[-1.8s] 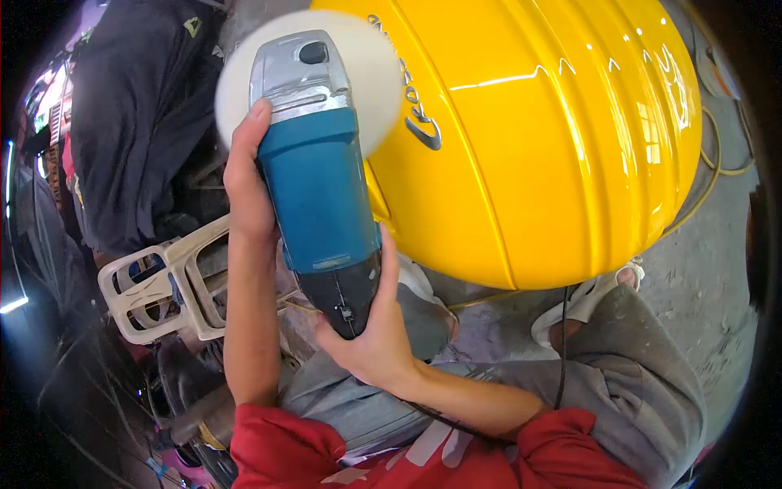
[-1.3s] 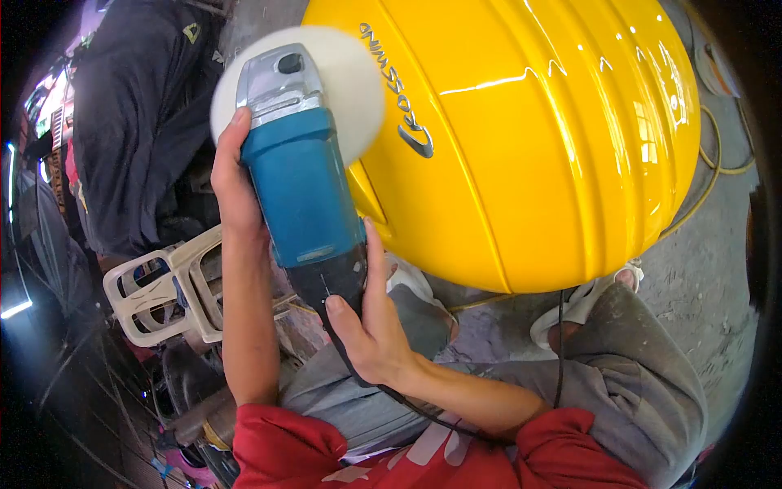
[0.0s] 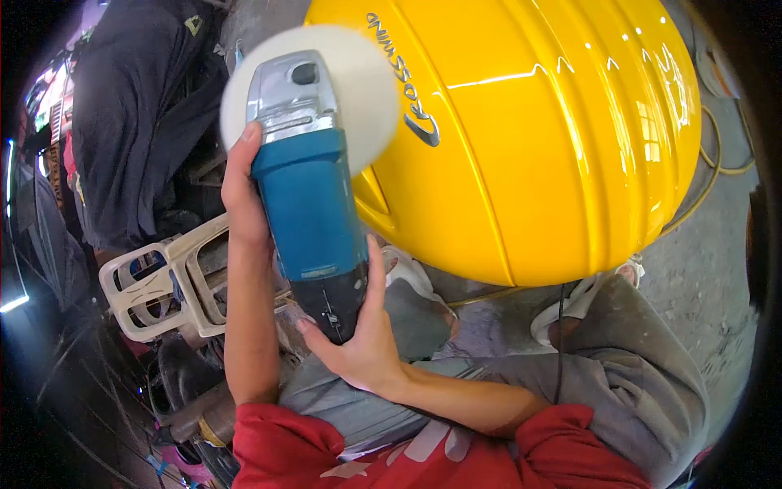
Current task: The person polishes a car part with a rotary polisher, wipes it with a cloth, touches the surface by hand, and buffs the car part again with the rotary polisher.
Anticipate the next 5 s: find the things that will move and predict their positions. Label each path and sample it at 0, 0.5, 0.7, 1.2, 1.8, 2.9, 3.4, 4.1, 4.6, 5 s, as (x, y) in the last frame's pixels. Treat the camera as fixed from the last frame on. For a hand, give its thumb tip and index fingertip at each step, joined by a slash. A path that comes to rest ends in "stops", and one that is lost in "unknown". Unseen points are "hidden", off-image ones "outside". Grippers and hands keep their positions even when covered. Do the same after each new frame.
teal rotary polisher with white pad: (305, 186) (306, 204) (315, 209) (318, 224) (309, 194) (305, 209) (315, 218) (309, 189) (304, 170) (299, 156)
left hand: (246, 124)/(287, 116) (253, 141)/(292, 136) (257, 147)/(297, 139) (261, 163)/(299, 153) (260, 128)/(301, 124) (244, 146)/(279, 138) (255, 148)/(292, 146) (254, 116)/(294, 116) (253, 100)/(292, 104) (248, 91)/(287, 95)
right hand: (308, 323)/(374, 239) (316, 334)/(376, 251) (316, 342)/(378, 264) (318, 354)/(380, 277) (317, 325)/(378, 243) (315, 346)/(370, 279) (294, 365)/(373, 288) (300, 340)/(376, 259) (300, 328)/(371, 242) (295, 307)/(368, 223)

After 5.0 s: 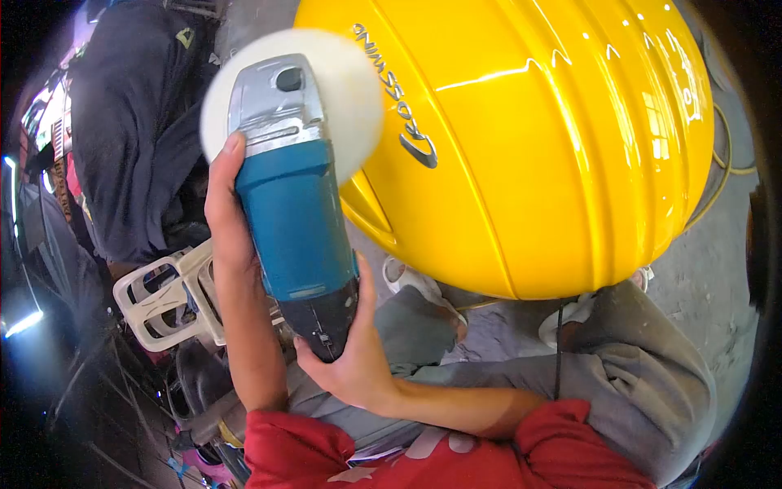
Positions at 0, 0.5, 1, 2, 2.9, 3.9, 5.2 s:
teal rotary polisher with white pad: (291, 197) (275, 152) (169, 225) (616, 252) (300, 87) (416, 147) outside
left hand: (230, 137)/(273, 130) (222, 93)/(264, 94) (89, 195)/(116, 166) (323, 321)/(498, 181) (247, 109)/(358, 56) (293, 202)/(419, 124) (206, 32)/outside
right hand: (301, 337)/(366, 255) (286, 303)/(351, 213) (250, 382)/(287, 267) unknown

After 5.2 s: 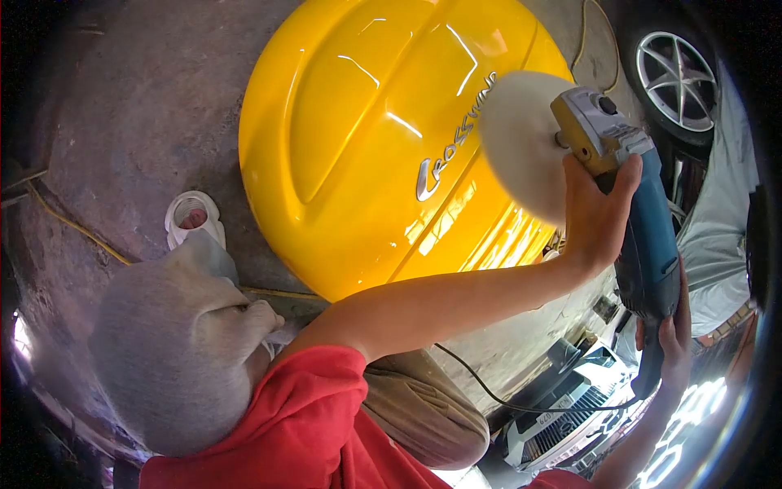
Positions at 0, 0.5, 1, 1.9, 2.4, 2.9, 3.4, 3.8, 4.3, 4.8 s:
teal rotary polisher with white pad: (626, 189) (604, 257) (598, 275) (626, 182) (605, 260) (568, 327) (607, 262) (588, 298) (620, 226) (594, 347)
left hand: (631, 157)/(595, 155) (605, 241)/(577, 220) (599, 248)/(569, 227) (630, 150)/(594, 146) (608, 237)/(575, 218) (564, 303)/(533, 258) (606, 219)/(574, 197) (584, 273)/(558, 238) (619, 189)/(582, 174) (617, 344)/(600, 293)
right hand: (668, 320)/(681, 279) (648, 364)/(652, 308) (642, 378)/(644, 316) (652, 327)/(677, 256) (615, 390)/(654, 302) (573, 424)/(620, 345) (607, 384)/(651, 299) (595, 413)/(641, 327) (626, 359)/(665, 275) (549, 446)/(586, 382)

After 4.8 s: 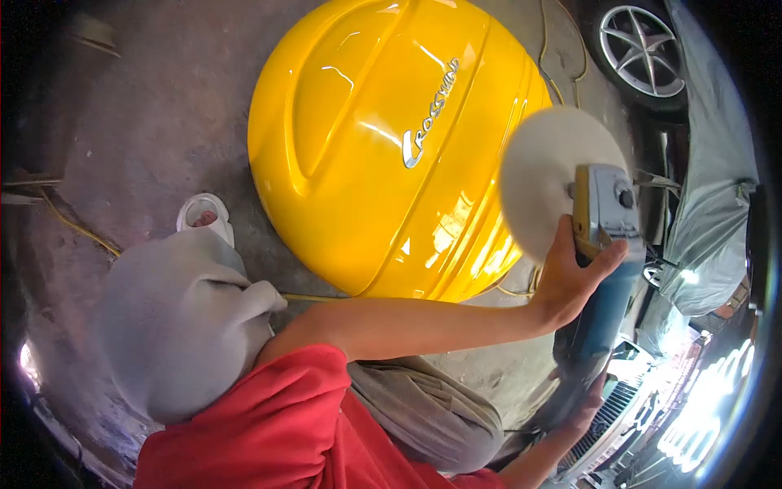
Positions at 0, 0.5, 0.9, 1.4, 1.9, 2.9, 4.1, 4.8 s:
teal rotary polisher with white pad: (601, 263) (552, 369) (471, 361) hidden hidden (489, 374) stops
dark gray cloth: hidden hidden hidden hidden hidden (555, 67) (481, 279) (441, 48)
left hand: (621, 246)/(592, 218) (581, 369)/(575, 344) (672, 269)/(664, 241) outside unknown
right hand: (587, 398)/(610, 333) (541, 405)/(536, 358) (476, 370)/(470, 366) (451, 330)/(457, 333) (445, 372)/(452, 378) (633, 470)/(607, 256) (483, 268)/(494, 252) (408, 72)/(427, 35)

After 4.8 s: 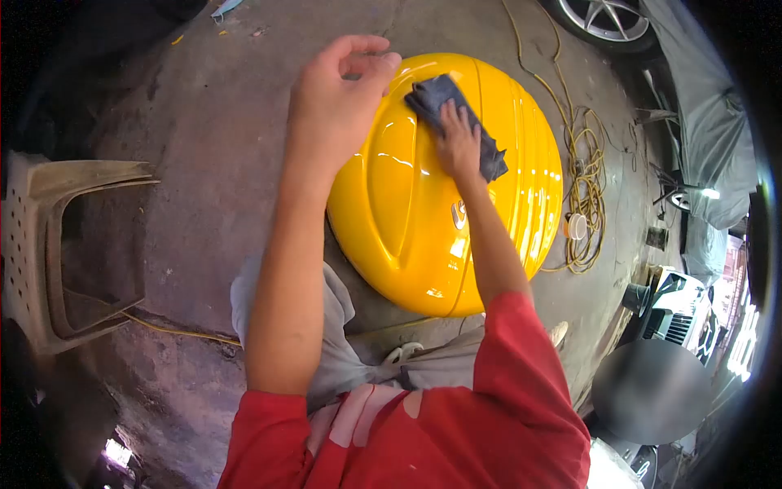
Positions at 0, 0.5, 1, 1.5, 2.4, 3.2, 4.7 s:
dark gray cloth: (456, 125) (454, 124) (443, 122) (441, 196) (431, 252) (473, 229) (427, 243)
left hand: (388, 59)/(376, 52) (399, 61)/(388, 55) (392, 49)/(382, 46) (378, 49)/(372, 45) (397, 69)/(385, 62) (431, 95)/(415, 79) (425, 83)/(411, 73)
right hand: (438, 150)/(443, 117) (439, 148)/(438, 115) (430, 151)/(427, 118) (434, 224)/(424, 188) (421, 263)/(417, 227) (453, 243)/(474, 211) (411, 260)/(413, 221)

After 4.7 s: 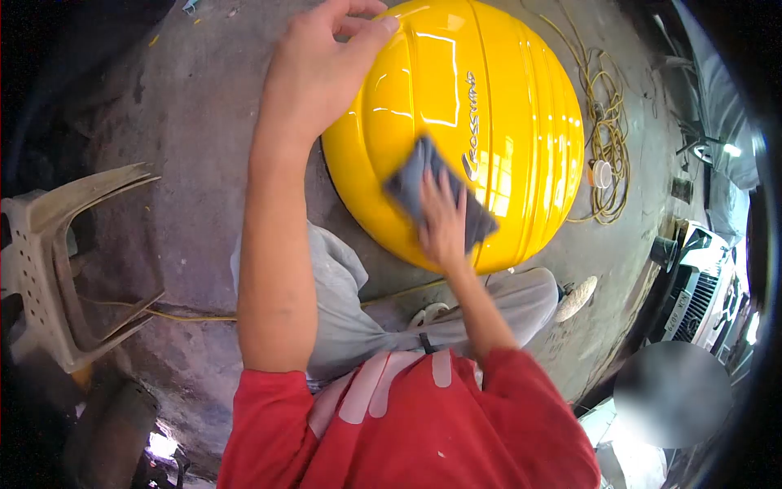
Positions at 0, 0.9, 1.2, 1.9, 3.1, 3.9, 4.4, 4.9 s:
dark gray cloth: (439, 199) (479, 97) (440, 191) (457, 192) (510, 133) (482, 154) (525, 161) (527, 160)
left hand: (390, 17)/(377, 11) (362, 17)/(350, 15) (382, 24)/(374, 13) (361, 28)/(351, 20) (398, 78)/(390, 56) (471, 108)/(461, 87) (425, 82)/(416, 63) (422, 74)/(415, 53)
right hand: (423, 219)/(420, 176) (464, 112)/(462, 81) (431, 208)/(431, 163) (454, 204)/(455, 160) (488, 148)/(489, 117) (465, 158)/(482, 138) (495, 164)/(512, 145) (498, 168)/(514, 145)

